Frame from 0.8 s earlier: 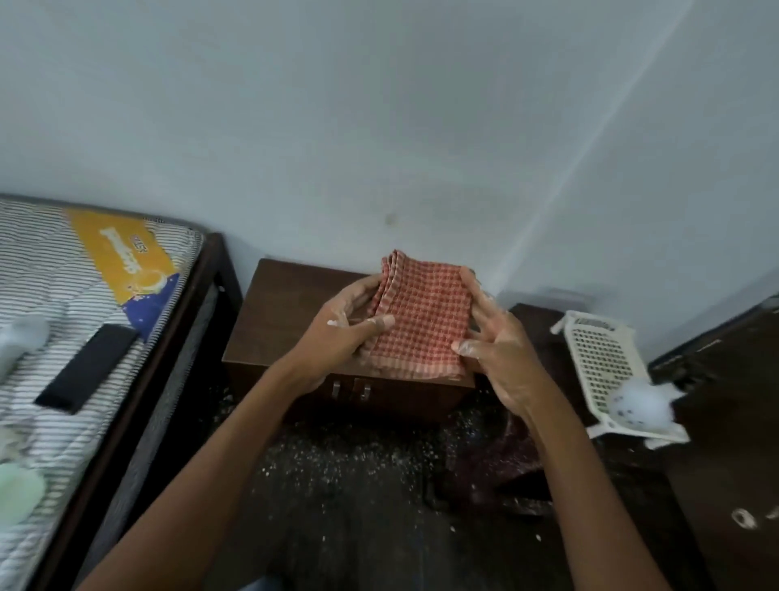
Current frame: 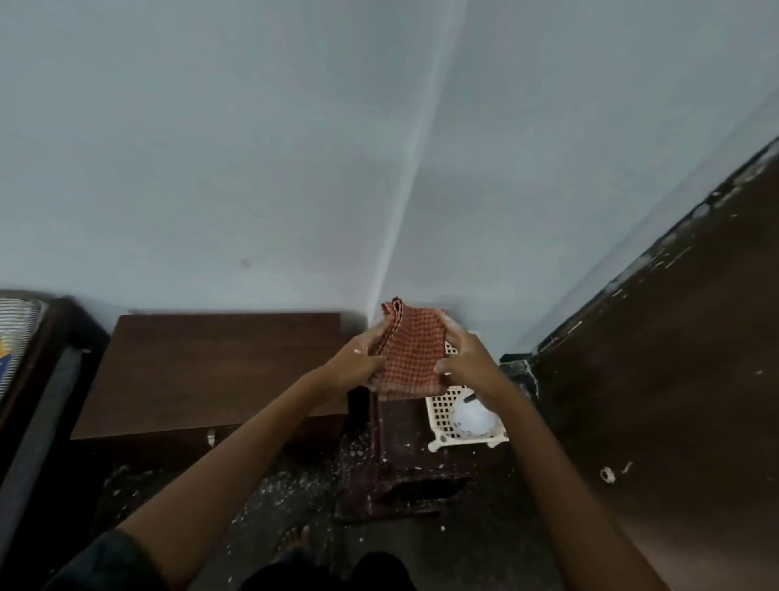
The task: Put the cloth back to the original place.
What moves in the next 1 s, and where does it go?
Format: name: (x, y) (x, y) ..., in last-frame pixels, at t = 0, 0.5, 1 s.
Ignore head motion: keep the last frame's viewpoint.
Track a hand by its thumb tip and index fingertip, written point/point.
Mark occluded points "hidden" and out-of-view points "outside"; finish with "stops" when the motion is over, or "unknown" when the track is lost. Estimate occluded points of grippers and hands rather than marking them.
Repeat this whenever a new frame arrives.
folded red checkered cloth: (409, 351) (487, 337) (466, 356)
left hand: (382, 361)/(396, 315) (475, 347)/(473, 318) (433, 355)/(438, 340)
right hand: (441, 372)/(433, 314) (499, 337)/(482, 319) (495, 352)/(490, 352)

